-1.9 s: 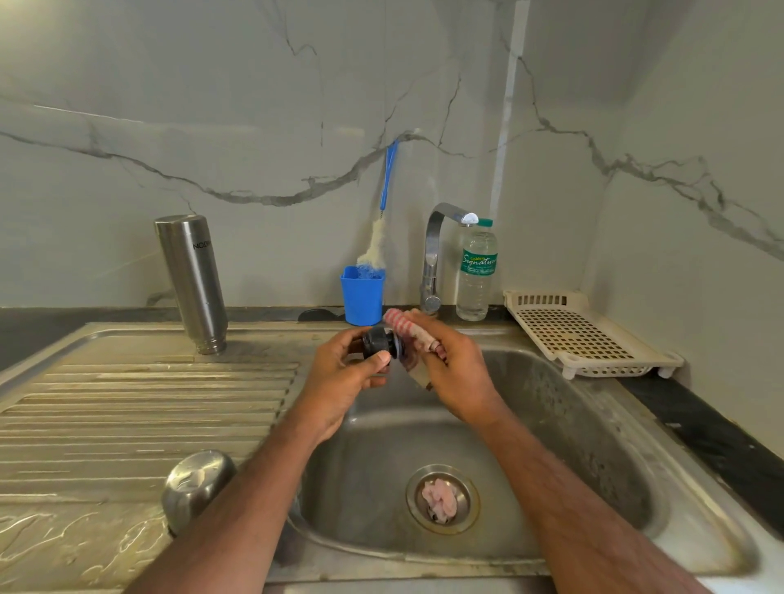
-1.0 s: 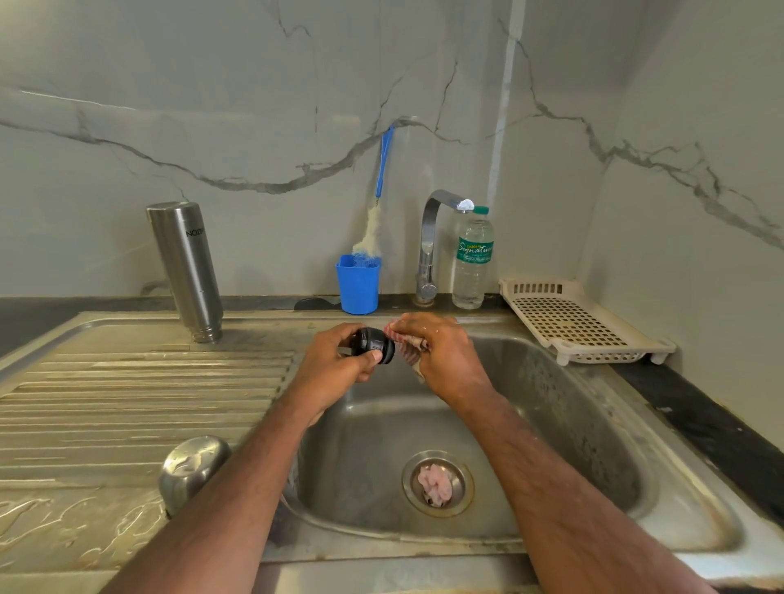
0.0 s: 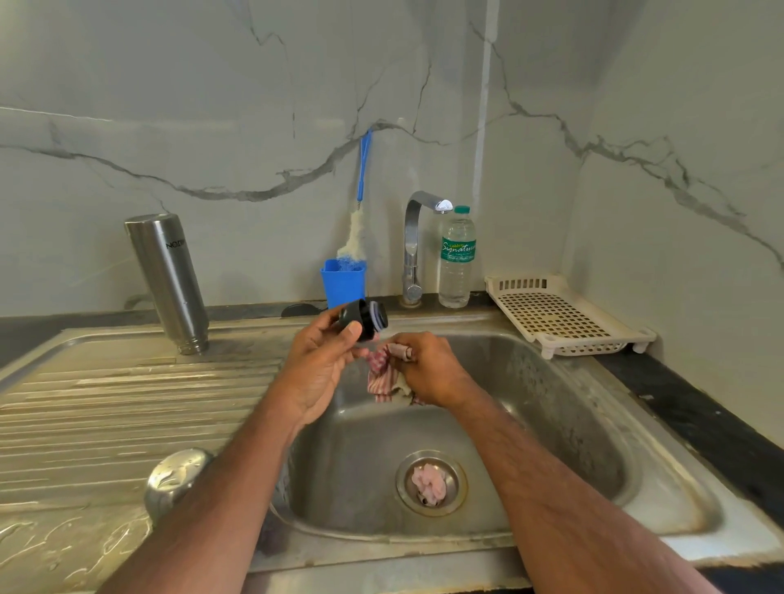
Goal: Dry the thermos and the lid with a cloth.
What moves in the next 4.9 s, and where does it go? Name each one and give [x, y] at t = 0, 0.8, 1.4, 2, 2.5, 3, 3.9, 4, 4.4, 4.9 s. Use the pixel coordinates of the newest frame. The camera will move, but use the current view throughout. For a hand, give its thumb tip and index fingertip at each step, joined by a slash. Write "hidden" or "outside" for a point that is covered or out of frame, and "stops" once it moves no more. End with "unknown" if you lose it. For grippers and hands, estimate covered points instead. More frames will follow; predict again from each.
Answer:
black thermos stopper: [364, 318] [365, 343] [367, 335] [342, 333] [343, 335] [367, 344] [328, 338] [320, 324] [227, 309] [221, 335]
red checked cloth: [388, 371] [393, 346] [398, 359] [376, 353] [376, 356] [400, 354] [385, 330] [378, 337] [302, 332] [281, 343]
left hand: [361, 334]/[362, 313] [363, 331]/[368, 336] [376, 357]/[368, 318] [340, 324]/[343, 331] [351, 331]/[346, 330] [372, 360]/[363, 326] [342, 351]/[325, 321] [335, 334]/[304, 311] [244, 327]/[222, 297] [234, 346]/[218, 327]
right hand: [393, 355]/[382, 353] [385, 336]/[377, 307] [395, 334]/[380, 332] [375, 351]/[362, 324] [371, 348]/[361, 323] [395, 330]/[385, 324] [398, 312]/[388, 306] [389, 316]/[383, 306] [308, 319]/[303, 310] [283, 328]/[281, 317]

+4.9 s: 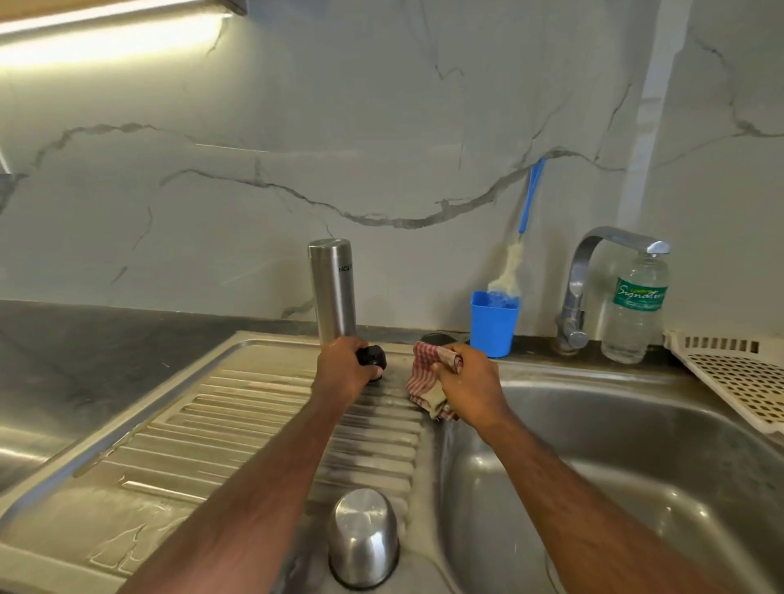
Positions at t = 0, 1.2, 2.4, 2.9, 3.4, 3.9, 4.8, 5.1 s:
red checked cloth: [431, 378] [438, 442] [563, 422] [559, 413] [563, 396] [546, 402] [560, 415] [589, 397]
steel thermos cup lid: [364, 536] [365, 546] [525, 396] [527, 383] [516, 387] [503, 398] [532, 433] [555, 414]
left hand: [382, 372]/[367, 350] [362, 578]/[362, 483] [548, 419]/[525, 387] [543, 388]/[526, 372] [543, 398]/[523, 381] [532, 403]/[514, 392] [532, 387]/[547, 431] [555, 412]/[555, 406]
right hand: [436, 362]/[433, 350] [447, 420]/[441, 406] [559, 391]/[541, 384] [566, 382]/[538, 378] [557, 385]/[541, 360] [538, 395]/[519, 367] [532, 466]/[527, 392] [551, 457]/[546, 375]

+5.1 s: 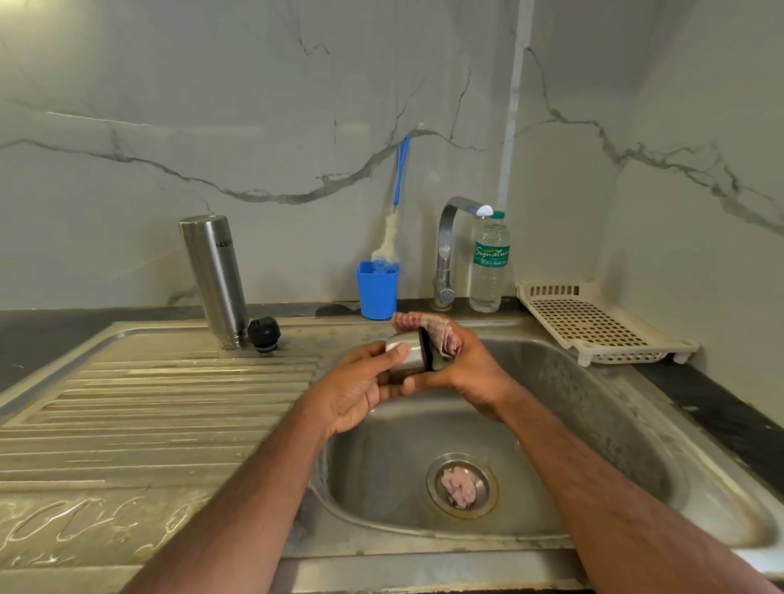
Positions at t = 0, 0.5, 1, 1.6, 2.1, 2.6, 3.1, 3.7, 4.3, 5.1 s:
red checked cloth: [435, 334] [431, 342] [427, 342] [426, 353] [418, 367] [411, 379] [418, 369] [432, 344] [411, 347] [398, 374]
steel thermos cup lid: [410, 352] [398, 335] [386, 341] [388, 343] [383, 351] [382, 369] [392, 342] [362, 343] [369, 354] [373, 351]
left hand: [408, 349]/[416, 347] [420, 362]/[395, 321] [404, 354]/[387, 330] [399, 368]/[387, 321] [393, 377]/[390, 328] [383, 348]/[393, 358] [408, 346]/[402, 320] [343, 323]/[378, 349] [353, 325]/[376, 367] [378, 330]/[382, 346]
right hand: [407, 386]/[404, 322] [412, 342]/[406, 319] [418, 336]/[413, 321] [423, 334]/[404, 328] [406, 341]/[392, 352] [392, 395]/[391, 377] [403, 349]/[401, 347] [425, 341]/[415, 316] [404, 344]/[393, 320] [384, 359]/[378, 373]

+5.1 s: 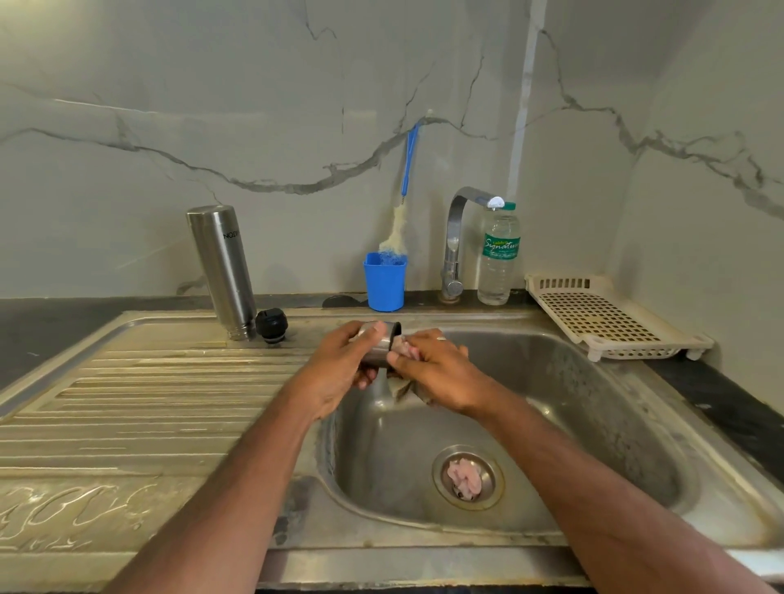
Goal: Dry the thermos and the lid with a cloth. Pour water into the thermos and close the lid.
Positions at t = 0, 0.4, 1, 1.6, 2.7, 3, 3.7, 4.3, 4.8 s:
red checked cloth: [405, 367] [451, 353] [400, 349] [404, 330] [445, 333] [588, 288] [630, 323] stops
steel thermos cup lid: [381, 344] [414, 330] [377, 342] [322, 324] stops
clear plastic water bottle: [499, 256] [499, 256] [499, 256] [499, 256] [499, 256] [499, 256] [499, 256] [500, 261] [510, 331]
green bottle cap: [508, 207] [508, 207] [508, 207] [508, 207] [508, 207] [508, 207] [508, 207] [510, 210] [528, 268]
left hand: [386, 324]/[389, 339] [420, 359]/[422, 312] [410, 362]/[392, 331] [345, 332]/[304, 308] [399, 344]/[391, 343] [500, 340]/[493, 341] [496, 297]/[494, 296] [474, 281]/[471, 278] [535, 355]/[485, 307]
right hand: [391, 352]/[385, 366] [449, 316]/[426, 323] [392, 359]/[378, 325] [403, 321]/[402, 317] [450, 323]/[450, 314] [592, 285]/[599, 277] [563, 256]/[557, 254] [505, 217]/[507, 208] [514, 272]/[518, 264]

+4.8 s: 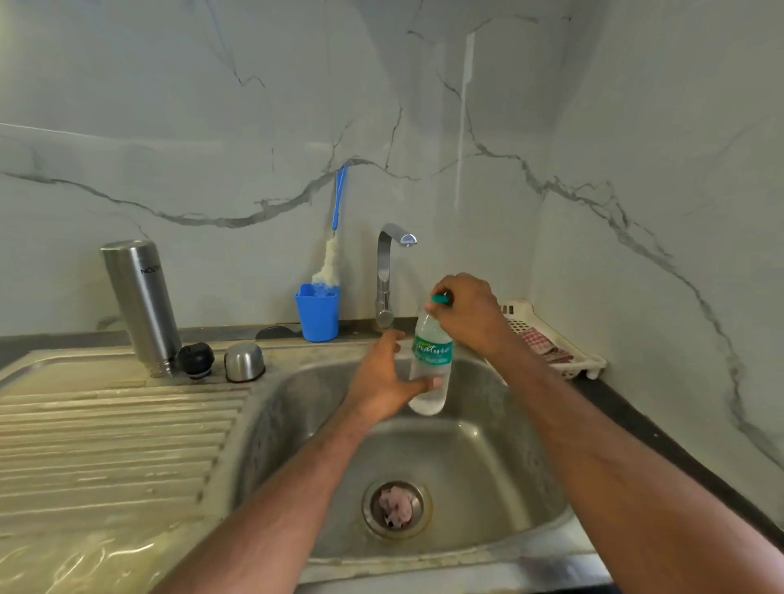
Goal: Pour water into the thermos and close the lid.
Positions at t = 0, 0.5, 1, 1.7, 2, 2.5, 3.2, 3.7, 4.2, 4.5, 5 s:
clear plastic water bottle: [431, 358] [401, 405] [402, 419] [409, 432] [452, 422] [497, 421] [424, 383] [304, 364] [286, 382] [287, 385] [302, 381]
green bottle cap: [441, 299] [429, 353] [434, 361] [449, 379] [532, 377] [600, 421] [605, 427] stops
steel thermos flask: [142, 307] [142, 307] [142, 307] [142, 307] [142, 307] [142, 307] [142, 307] [142, 307] [142, 307] [144, 307] [108, 306]
left hand: [446, 381]/[406, 336] [435, 416]/[411, 373] [429, 423]/[413, 384] [438, 447]/[425, 407] [489, 437]/[473, 399] [546, 436]/[517, 386] [458, 389]/[433, 342] [231, 314]/[183, 305] [110, 339]/[175, 317] [112, 324]/[180, 314] [80, 323]/[144, 310]
right hand: [428, 303]/[433, 295] [417, 354]/[422, 347] [425, 354]/[440, 372] [459, 385]/[441, 369] [525, 388]/[530, 373] [602, 429]/[605, 425] [396, 401]/[426, 347] [267, 372]/[311, 324] [246, 385]/[287, 339] [247, 389]/[287, 337] [262, 384]/[302, 337]

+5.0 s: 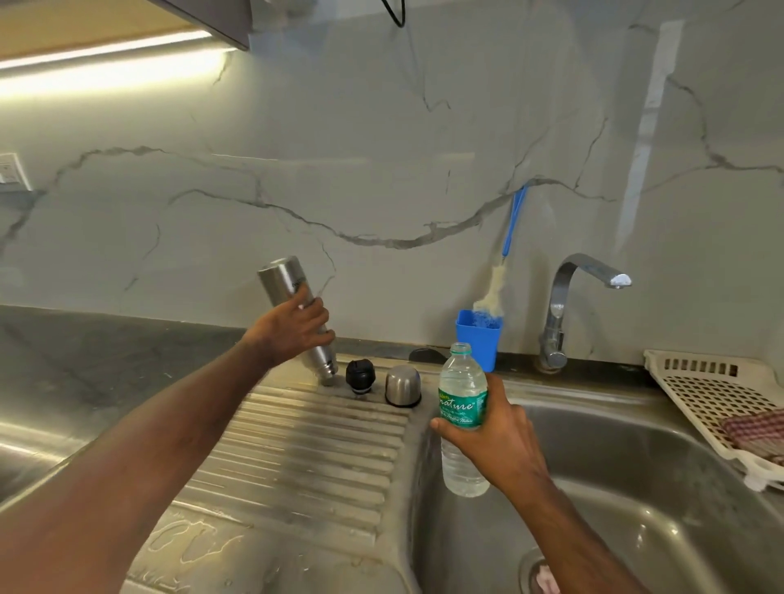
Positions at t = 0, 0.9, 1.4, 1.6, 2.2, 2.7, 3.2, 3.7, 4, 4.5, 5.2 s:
clear plastic water bottle: [463, 420] [662, 451] [636, 426] [640, 423] [650, 411] [654, 410] [662, 410] [665, 408] [664, 408] [668, 404] [673, 403]
steel thermos flask: [299, 318] [550, 412] [519, 426] [512, 422] [519, 432] [520, 436] [521, 438] stops
left hand: [278, 331]/[324, 323] [572, 455]/[530, 377] [551, 453]/[523, 384] [543, 447]/[514, 376] [551, 463]/[517, 383] [557, 469]/[520, 384] [556, 470]/[518, 385] [559, 473]/[521, 389] stops
right hand: [432, 422]/[471, 375] [630, 456]/[676, 404] [616, 442]/[649, 387] [627, 440]/[648, 379] [640, 434]/[649, 368] [649, 432]/[652, 365] [660, 435]/[659, 366] [664, 433]/[661, 367] [666, 431]/[661, 367] [674, 432]/[664, 366] [684, 429]/[663, 367]

